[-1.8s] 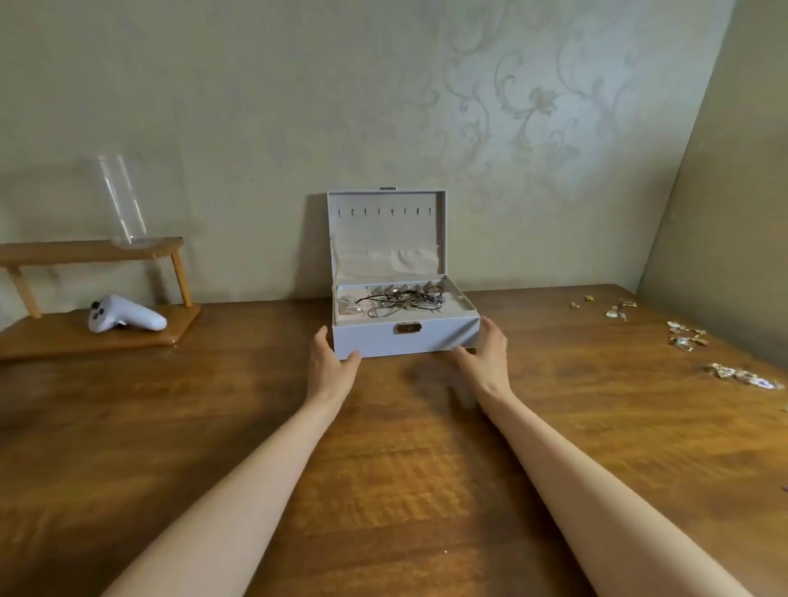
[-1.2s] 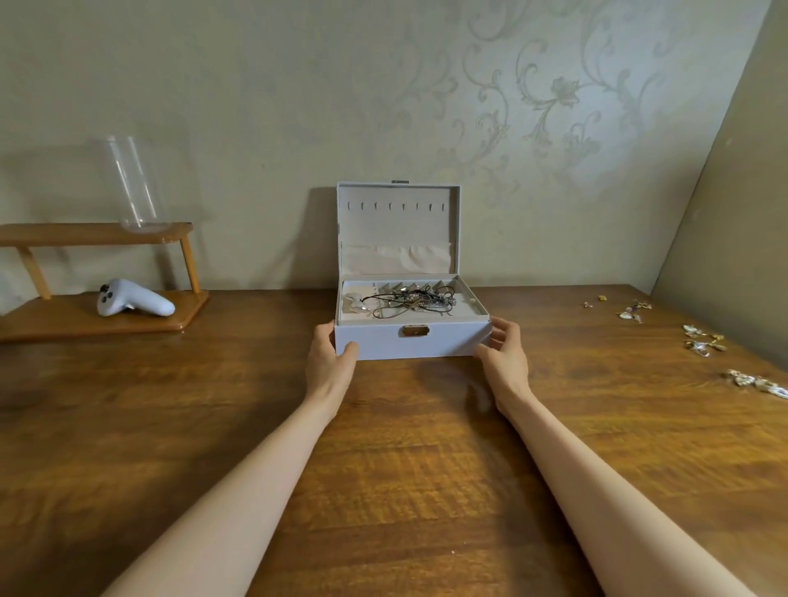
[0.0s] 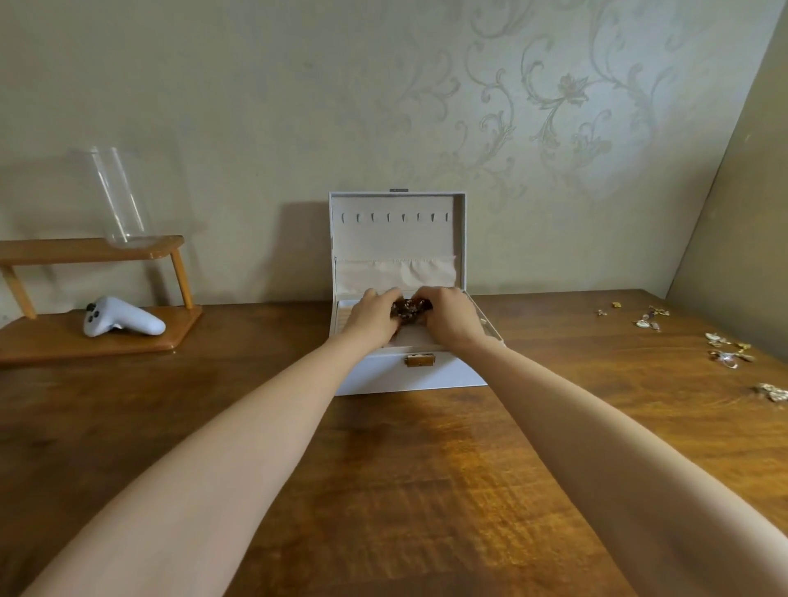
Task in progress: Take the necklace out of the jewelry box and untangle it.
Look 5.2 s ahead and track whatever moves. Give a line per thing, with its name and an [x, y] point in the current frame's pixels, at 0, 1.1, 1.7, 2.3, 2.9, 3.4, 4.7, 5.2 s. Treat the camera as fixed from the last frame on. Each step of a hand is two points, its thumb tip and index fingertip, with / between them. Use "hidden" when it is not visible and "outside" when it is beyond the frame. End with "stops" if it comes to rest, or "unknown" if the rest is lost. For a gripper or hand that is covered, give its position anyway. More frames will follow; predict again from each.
tangled bunch of necklaces: [410, 309] [404, 318] [416, 375] [419, 449] [414, 472] [413, 471] [422, 496] [430, 506]
left hand: [397, 316]/[401, 301] [389, 251]/[389, 275] [401, 329]/[417, 345] [391, 444]/[401, 435] [372, 462]/[390, 434] [373, 434]/[389, 427] [400, 466]/[369, 476] [411, 469]/[395, 428]
right hand: [432, 312]/[414, 301] [393, 292]/[380, 282] [407, 352]/[400, 343] [442, 440]/[425, 420] [453, 472]/[422, 435] [449, 459]/[419, 404] [416, 448]/[395, 443] [431, 435]/[438, 423]

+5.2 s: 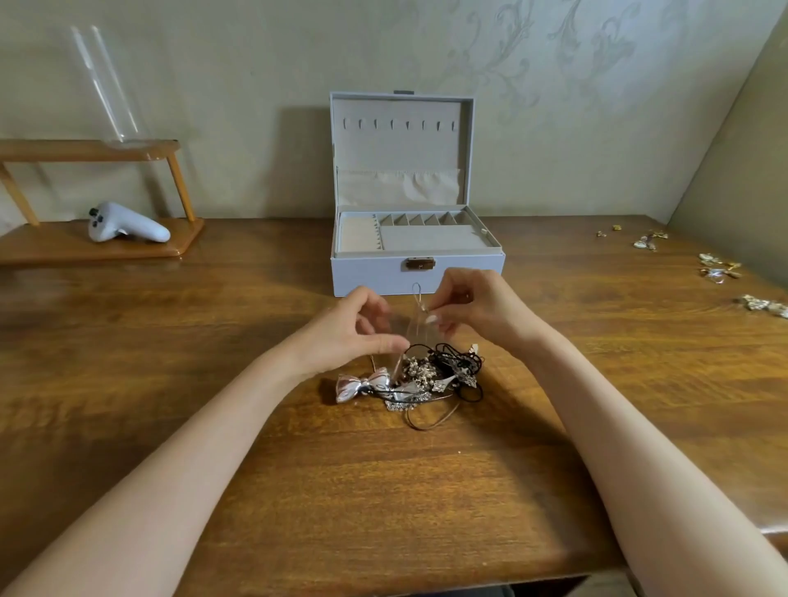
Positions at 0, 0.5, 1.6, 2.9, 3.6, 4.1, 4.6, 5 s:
tangled bunch of necklaces: [426, 377] [426, 377] [426, 377] [399, 374] [408, 369] [421, 369] stops
thin silver chain necklace: [417, 314] [410, 310] [423, 294] [462, 279] [448, 298] [410, 326] [402, 304] [397, 307]
left hand: [410, 346]/[395, 316] [408, 314]/[419, 318] [417, 310]/[433, 324] [393, 304]/[403, 322] [408, 303]/[415, 310] [371, 281]/[380, 291] [310, 290]/[310, 299] [303, 296]/[299, 299]
right hand: [429, 323]/[436, 311] [427, 301]/[416, 296] [443, 276]/[435, 276] [545, 257]/[534, 252] [492, 262]/[488, 255] [457, 274]/[455, 276] [490, 300]/[489, 288] [499, 295]/[488, 288]

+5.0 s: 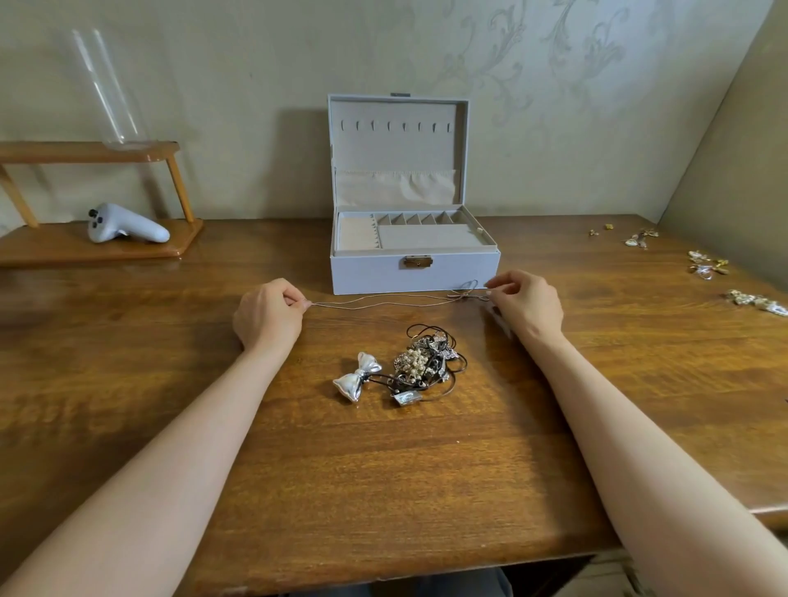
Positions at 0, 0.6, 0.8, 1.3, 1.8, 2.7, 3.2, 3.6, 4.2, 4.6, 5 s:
tangled bunch of necklaces: [420, 364] [420, 364] [420, 364] [415, 362] [426, 365] [439, 376] [434, 383] [425, 375] stops
left hand: [303, 294]/[299, 297] [294, 300]/[289, 293] [364, 299]/[357, 293] [387, 337]/[388, 330] [340, 295]/[346, 299] [357, 371]/[351, 366] [429, 347]/[418, 331] [418, 333]/[418, 327] [407, 326]/[404, 320] [408, 329]/[408, 318] [443, 320]/[413, 313]
right hand: [495, 292]/[485, 285] [487, 300]/[488, 292] [438, 306]/[438, 302] [395, 329]/[395, 329] [414, 324]/[420, 337] [458, 332]/[442, 324] [452, 360]/[439, 339] [437, 340]/[430, 315] [442, 303]/[435, 306] [436, 332]/[424, 315] [444, 320]/[438, 290]

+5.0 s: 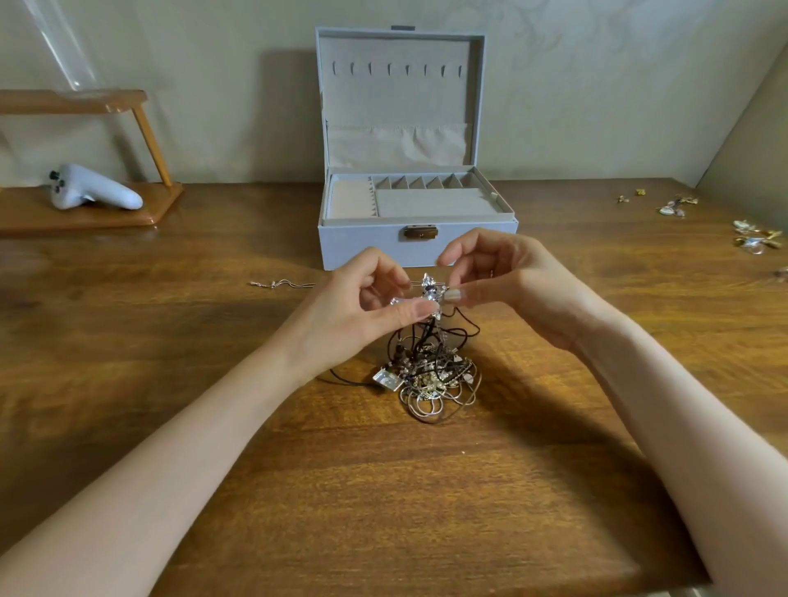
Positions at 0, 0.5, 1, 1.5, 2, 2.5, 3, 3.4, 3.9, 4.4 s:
left hand: [447, 307]/[412, 295] [409, 303]/[408, 294] [411, 314]/[403, 310] [417, 326]/[408, 322] [413, 312]/[407, 315] [416, 324]/[409, 325] [408, 316]/[402, 315] [389, 298]/[384, 294] [405, 304]/[400, 300] [409, 310]/[406, 313]
right hand: [449, 304]/[443, 268] [421, 316]/[419, 312] [428, 300]/[438, 303] [417, 294]/[422, 299] [427, 286]/[435, 307] [413, 298]/[423, 302] [411, 308]/[412, 298] [445, 321]/[441, 315] [406, 307]/[422, 312] [409, 307]/[417, 307]

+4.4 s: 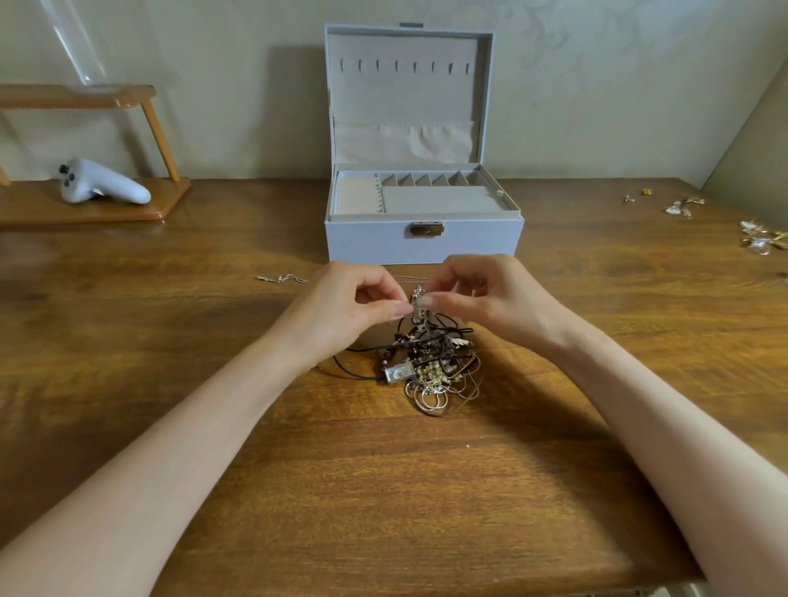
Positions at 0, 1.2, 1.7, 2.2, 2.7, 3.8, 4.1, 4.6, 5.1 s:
left hand: [415, 305]/[412, 309] [407, 298]/[400, 307] [428, 301]/[422, 307] [426, 304]/[409, 302] [446, 297]/[438, 288] [412, 296]/[405, 303] [403, 292]/[401, 299] [414, 289]/[413, 295] [399, 297]/[402, 299]
right hand: [416, 303]/[423, 302] [456, 273]/[466, 271] [449, 279]/[454, 276] [459, 278]/[463, 274] [446, 278]/[451, 275] [428, 291]/[449, 295] [437, 296]/[447, 291] [426, 307]/[430, 304] [422, 315]/[425, 311]

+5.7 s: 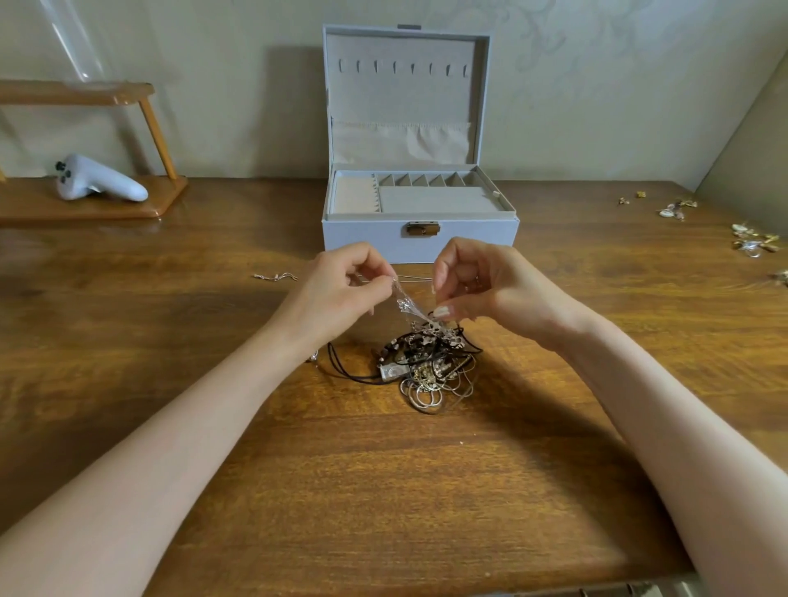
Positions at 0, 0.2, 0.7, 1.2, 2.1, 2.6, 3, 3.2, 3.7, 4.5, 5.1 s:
left hand: [393, 278]/[397, 283] [393, 272]/[399, 275] [421, 280]/[416, 296] [396, 263]/[389, 287] [390, 256]/[391, 278] [397, 255]/[397, 275] [441, 308]/[437, 289] [441, 318]/[430, 300] [419, 293]/[420, 298] [426, 288]/[418, 296] [412, 288]/[404, 294]
right hand: [434, 319]/[438, 290] [437, 318]/[440, 291] [434, 292]/[440, 266] [432, 303]/[439, 300] [458, 306]/[439, 306] [434, 328]/[436, 314] [429, 292]/[444, 293] [433, 296]/[442, 295] [444, 286]/[456, 288] [438, 274]/[448, 280] [455, 263]/[462, 267]

